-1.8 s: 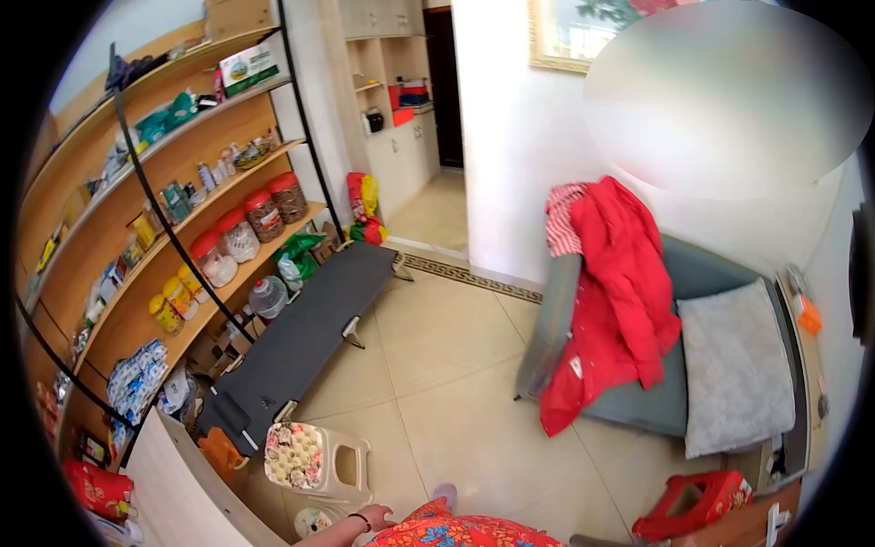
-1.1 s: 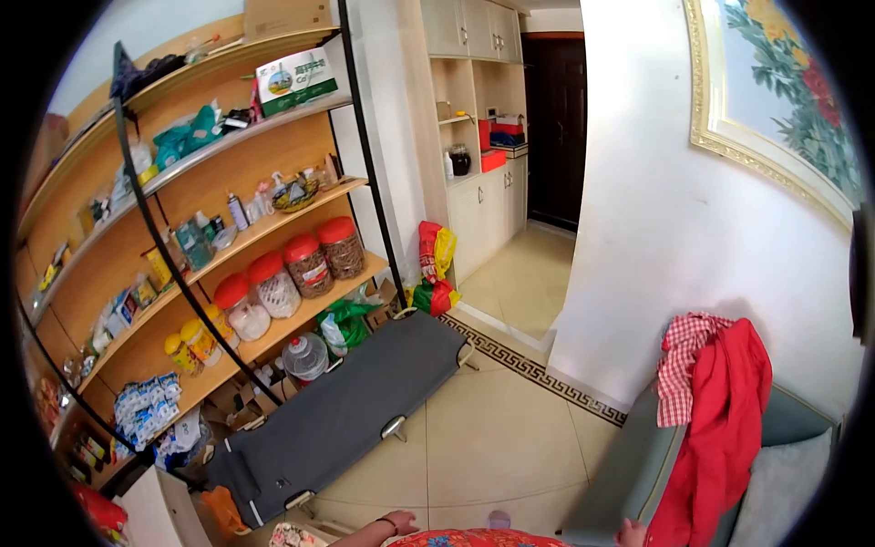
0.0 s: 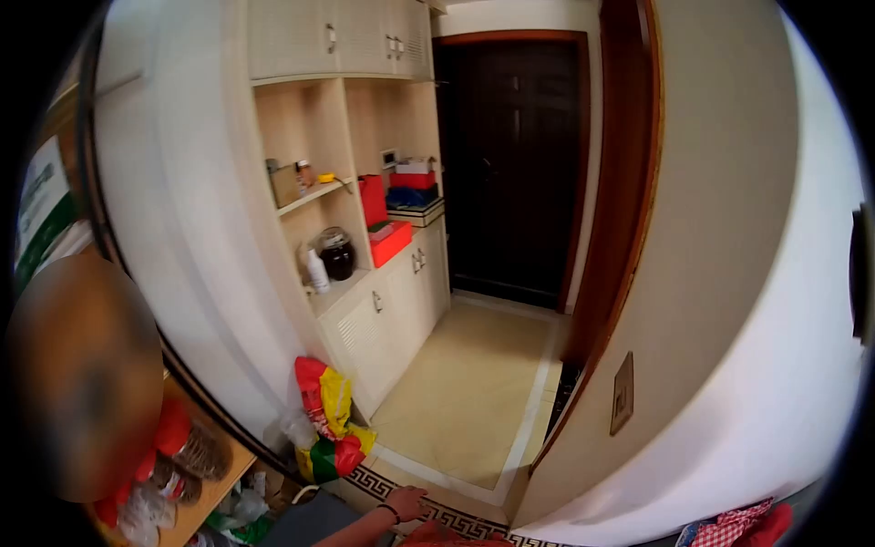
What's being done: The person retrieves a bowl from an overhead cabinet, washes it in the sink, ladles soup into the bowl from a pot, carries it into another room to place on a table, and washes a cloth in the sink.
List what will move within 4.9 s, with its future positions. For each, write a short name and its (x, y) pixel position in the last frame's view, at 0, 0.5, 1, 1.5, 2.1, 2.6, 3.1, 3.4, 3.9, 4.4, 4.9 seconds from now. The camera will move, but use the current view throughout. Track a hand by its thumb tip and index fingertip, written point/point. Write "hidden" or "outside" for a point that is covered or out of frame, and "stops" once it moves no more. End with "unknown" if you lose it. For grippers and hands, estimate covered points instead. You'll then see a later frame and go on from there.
green cloth: hidden hidden (753, 249) (753, 249) (753, 249) (753, 249) (753, 249) (753, 249) (752, 252) (796, 264) (810, 273)
left hand: (430, 509)/(425, 493) (452, 382)/(453, 373) (532, 324)/(536, 320) (598, 293)/(602, 294) (684, 300)/(686, 303) (714, 285)/(714, 286) unknown
right hand: (545, 529)/(547, 529) (499, 420)/(500, 425) (552, 359)/(552, 365) (606, 369)/(603, 375) (690, 365)/(687, 370) (726, 350)/(724, 353) unknown

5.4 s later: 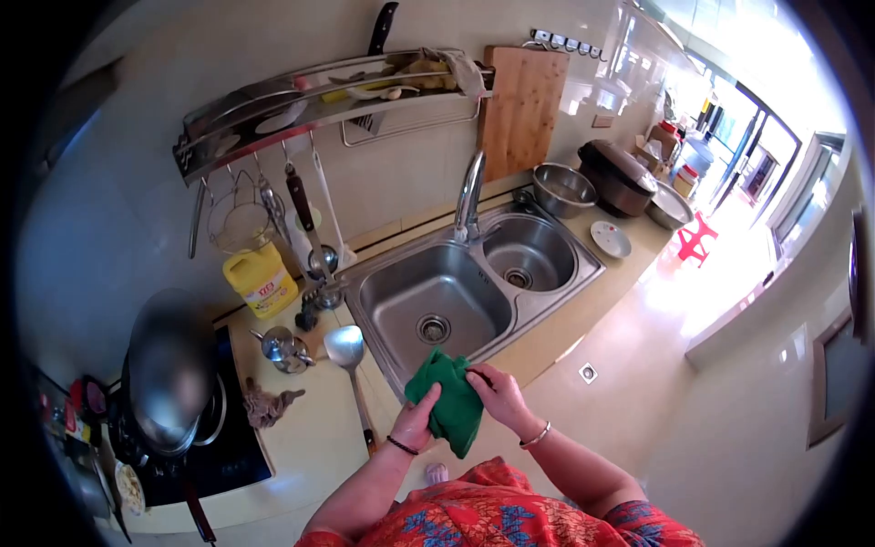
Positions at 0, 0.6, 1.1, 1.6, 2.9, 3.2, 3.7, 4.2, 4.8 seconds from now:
green cloth: (450, 399) (452, 293) (449, 270) (449, 280) (455, 288) (457, 286) (461, 283) (465, 278) (463, 289)
left hand: (437, 387)/(441, 375) (435, 282)/(440, 281) (444, 265)/(444, 261) (440, 271)/(439, 265) (439, 273)/(447, 276) (438, 272)/(451, 272) (444, 272)/(447, 273) (463, 252)/(459, 260) (449, 270)/(443, 280)
right hand: (474, 375)/(472, 370) (494, 232)/(496, 227) (489, 238)/(492, 233) (461, 261)/(448, 273) (448, 261)/(440, 265) (449, 271)/(450, 271) (456, 275)/(455, 267) (453, 261)/(447, 270) (463, 257)/(461, 269)

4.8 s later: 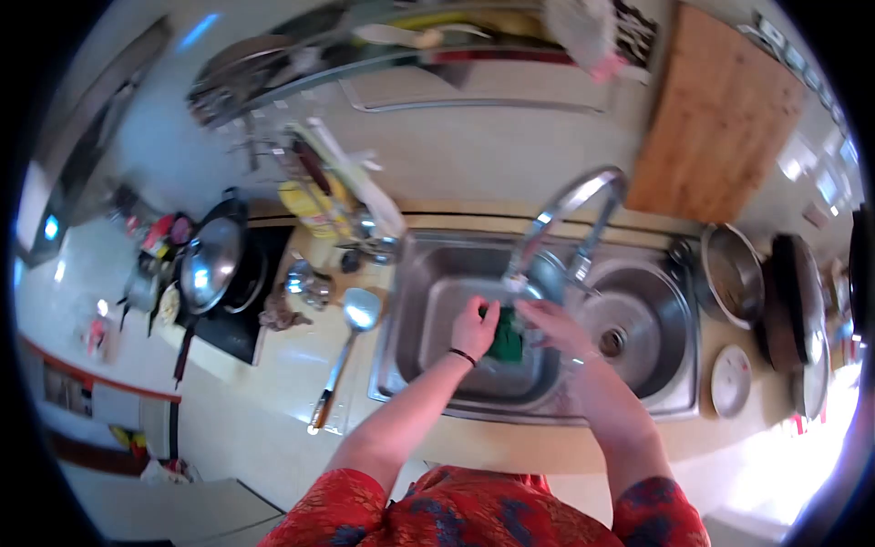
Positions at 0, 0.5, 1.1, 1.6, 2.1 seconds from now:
green cloth: (505, 335) (494, 347) (506, 368) (512, 370) (511, 357)
left hand: (498, 306)/(488, 310) (477, 325)/(486, 330) (513, 324)/(501, 328) (509, 342)/(503, 341) (498, 325)/(497, 332)
right hand: (530, 299)/(526, 308) (483, 346)/(486, 327) (507, 315)/(486, 335) (529, 337)/(493, 336) (516, 322)/(498, 320)

